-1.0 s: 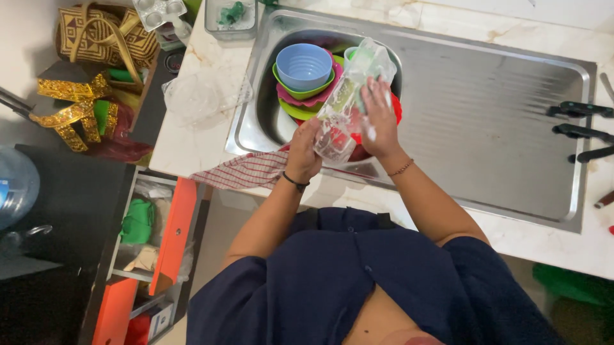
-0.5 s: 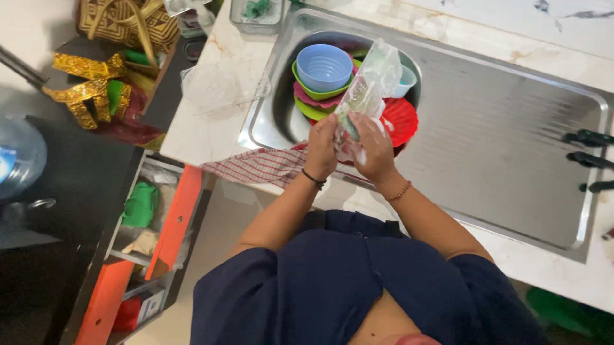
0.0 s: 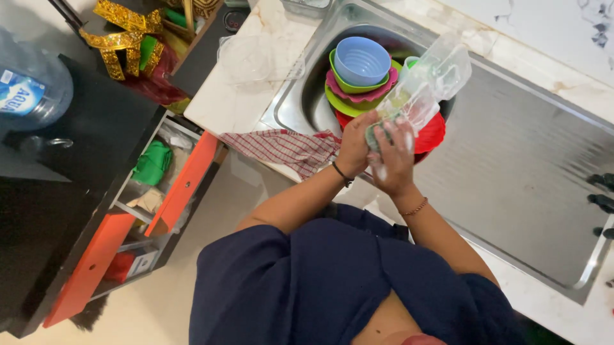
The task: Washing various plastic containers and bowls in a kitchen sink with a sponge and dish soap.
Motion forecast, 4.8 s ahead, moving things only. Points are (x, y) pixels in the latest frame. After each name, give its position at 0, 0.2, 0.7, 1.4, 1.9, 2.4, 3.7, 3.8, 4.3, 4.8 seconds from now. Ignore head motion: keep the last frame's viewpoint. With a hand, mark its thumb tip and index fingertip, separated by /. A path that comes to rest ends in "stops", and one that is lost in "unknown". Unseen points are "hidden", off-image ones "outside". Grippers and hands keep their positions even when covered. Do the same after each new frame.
clear plastic divided tray: (422, 88) (408, 91) (402, 84) (264, 102) (272, 113) stops
yellow-green sponge: (378, 135) (390, 138) (385, 141) (416, 118) (418, 115) (374, 48) (395, 53) (402, 65) (376, 105) (431, 100)
blue ribbed plastic bowl: (363, 60) (363, 60) (363, 60) (363, 60) (363, 60) (363, 60) (363, 60) (363, 60) (372, 72) (399, 81)
left hand: (370, 112)/(380, 121) (365, 107)/(373, 121) (354, 103)/(360, 113) (252, 124)/(245, 124) (243, 127)/(239, 115) (312, 143)/(311, 139) (322, 154)/(323, 152) (323, 157)/(325, 154) (326, 165)/(327, 162) (359, 157)/(363, 116)
right hand: (376, 148)/(383, 131) (378, 151)/(385, 127) (386, 144)/(384, 137) (420, 115)/(422, 108) (436, 106)/(428, 101) (387, 47)/(382, 32) (405, 25)/(391, 39) (407, 39)/(399, 54) (373, 110)/(376, 108) (413, 92)/(416, 96)

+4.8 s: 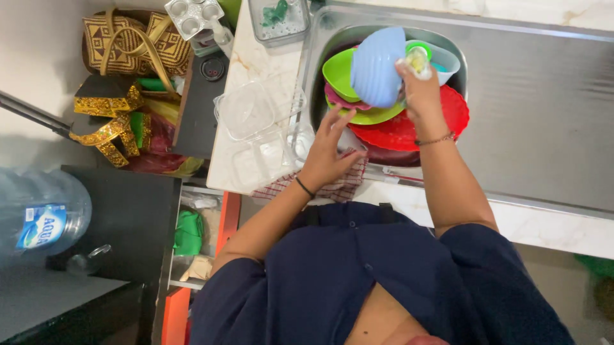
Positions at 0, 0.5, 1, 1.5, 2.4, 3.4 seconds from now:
yellow-green sponge: (416, 65) (409, 99) (388, 114) (390, 96) (374, 116) (374, 123)
blue ribbed plastic bowl: (378, 67) (413, 109) (426, 119) (406, 122) (392, 119) (402, 114)
left hand: (364, 155)/(353, 115) (376, 123)/(350, 85) (369, 116)/(356, 89) (357, 114)/(348, 92) (361, 105)/(347, 82) (368, 108)/(350, 79)
right hand: (395, 64)/(398, 66) (413, 87)/(397, 91) (371, 169)/(372, 123) (388, 121)/(375, 113) (378, 142)/(370, 120) (374, 151)/(364, 123)

